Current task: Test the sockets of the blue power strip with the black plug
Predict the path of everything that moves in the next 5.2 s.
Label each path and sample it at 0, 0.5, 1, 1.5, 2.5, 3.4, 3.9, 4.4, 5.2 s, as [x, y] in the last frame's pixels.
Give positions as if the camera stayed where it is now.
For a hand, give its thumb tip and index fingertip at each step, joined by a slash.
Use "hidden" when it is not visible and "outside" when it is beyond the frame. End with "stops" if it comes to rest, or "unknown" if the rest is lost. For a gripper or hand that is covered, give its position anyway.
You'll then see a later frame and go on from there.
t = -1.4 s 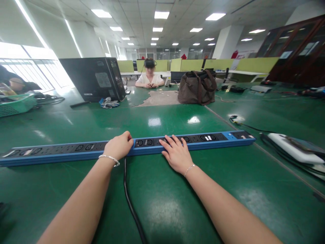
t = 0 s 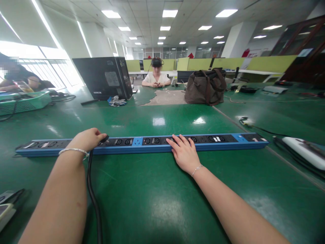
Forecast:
black plug with thick black cable: [104, 138] [106, 141] [108, 141] [107, 140] [108, 141] [106, 140] [96, 134] [78, 137] [51, 142]
left hand: [107, 134]/[100, 139] [110, 137]/[103, 141] [112, 138]/[105, 140] [111, 138]/[104, 139] [112, 136]/[106, 142] [110, 139]/[106, 143] [96, 132]/[95, 135] unknown

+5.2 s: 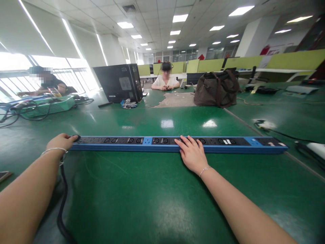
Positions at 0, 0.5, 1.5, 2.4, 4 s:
black plug with thick black cable: [76, 138] [79, 139] [81, 140] [81, 139] [82, 134]
left hand: [77, 136]/[70, 141] [82, 135]/[74, 140] [86, 138]/[78, 141] [87, 136]/[80, 138] [82, 131]/[79, 138]

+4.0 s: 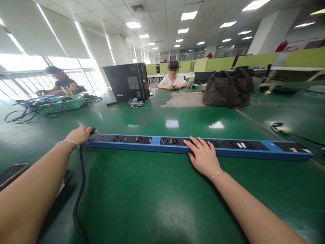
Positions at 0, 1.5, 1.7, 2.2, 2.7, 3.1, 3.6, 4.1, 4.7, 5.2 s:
black plug with thick black cable: [92, 131] [128, 138] [128, 137] [129, 138] [129, 139] [129, 139] [129, 139] [129, 138] [129, 138] [125, 128]
left hand: [93, 128]/[89, 135] [131, 134]/[125, 140] [131, 134]/[125, 139] [132, 136]/[127, 140] [132, 137]/[127, 140] [133, 137]/[127, 140] [133, 136]/[126, 140] [133, 136]/[127, 140] [133, 136]/[127, 140] [122, 127]/[120, 132]

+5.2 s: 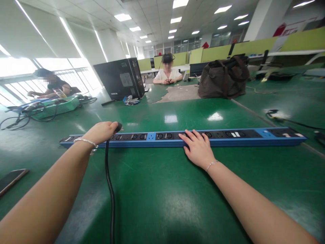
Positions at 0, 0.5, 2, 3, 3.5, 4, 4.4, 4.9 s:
black plug with thick black cable: [118, 127] [145, 135] [150, 135] [148, 136] [147, 135] [147, 133] [152, 131] [183, 123]
left hand: [115, 126]/[113, 130] [147, 131]/[141, 139] [154, 132]/[148, 137] [147, 140]/[147, 133] [146, 139]/[147, 133] [145, 140]/[148, 134] [151, 143]/[149, 132] [157, 143]/[151, 131]
right hand: [185, 145]/[180, 135] [186, 145]/[180, 135] [187, 146]/[184, 133] [146, 138]/[149, 130] [147, 137]/[148, 133] [144, 134]/[146, 131] [150, 131]/[152, 129] [182, 123]/[184, 121]

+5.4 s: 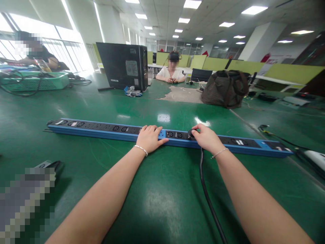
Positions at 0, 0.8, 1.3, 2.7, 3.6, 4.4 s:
left hand: [168, 139]/[162, 128] [168, 139]/[163, 128] [168, 139]/[162, 128] [184, 141]/[178, 131] stops

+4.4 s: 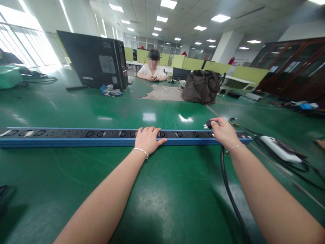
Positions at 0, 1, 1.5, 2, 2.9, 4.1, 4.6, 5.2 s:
black plug with thick black cable: hidden [208, 133] [207, 134] [206, 134] [207, 134] [208, 134] [209, 134] [217, 129]

